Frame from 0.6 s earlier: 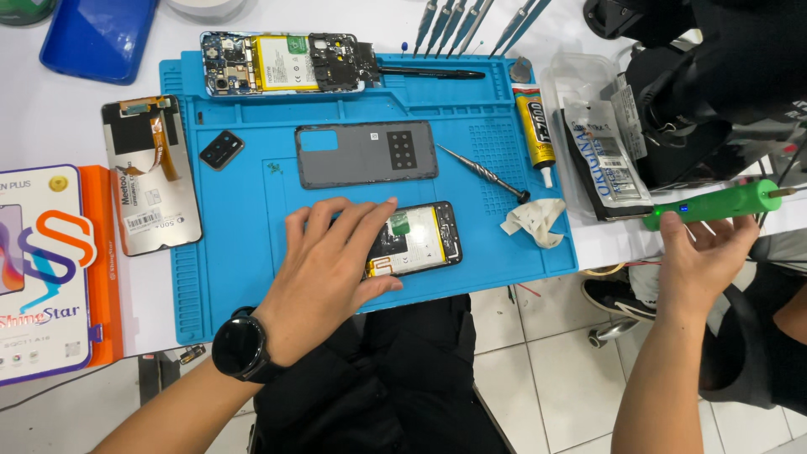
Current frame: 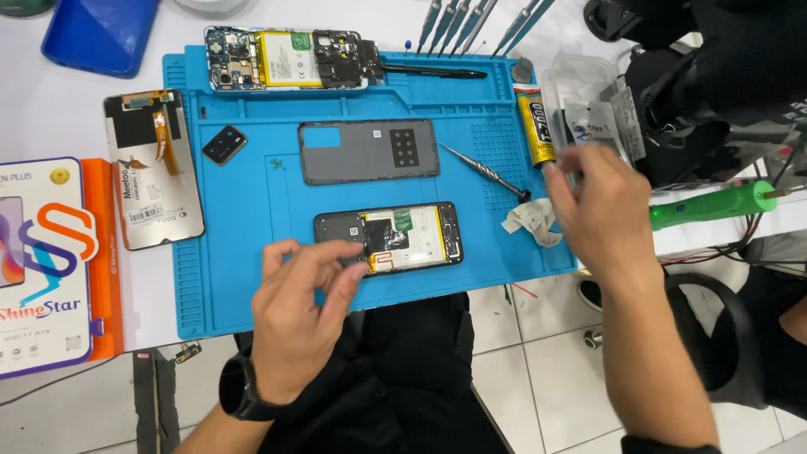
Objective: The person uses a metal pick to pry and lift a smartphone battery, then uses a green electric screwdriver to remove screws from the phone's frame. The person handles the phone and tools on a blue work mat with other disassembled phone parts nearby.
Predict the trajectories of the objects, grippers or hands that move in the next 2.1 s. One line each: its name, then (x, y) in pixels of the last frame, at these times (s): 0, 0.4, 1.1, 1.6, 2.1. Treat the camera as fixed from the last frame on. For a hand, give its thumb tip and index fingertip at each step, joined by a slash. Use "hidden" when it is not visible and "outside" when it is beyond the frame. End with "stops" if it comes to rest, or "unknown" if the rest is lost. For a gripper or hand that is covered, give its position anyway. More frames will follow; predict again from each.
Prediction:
yellow glue tube: (535, 126) (553, 110) (486, 335) (483, 330) (493, 305)
small white glue cap: (545, 184) (543, 189) (412, 368) (404, 371) (388, 370)
left hand: (360, 268)/(365, 254) (366, 356)/(367, 315) (417, 371)/(410, 369) (409, 367)/(421, 390) (404, 380)/(399, 409)
right hand: (553, 167)/(556, 164) (533, 161)/(566, 99) (444, 359)/(442, 335) (447, 371)/(443, 335) (473, 344)/(449, 313)

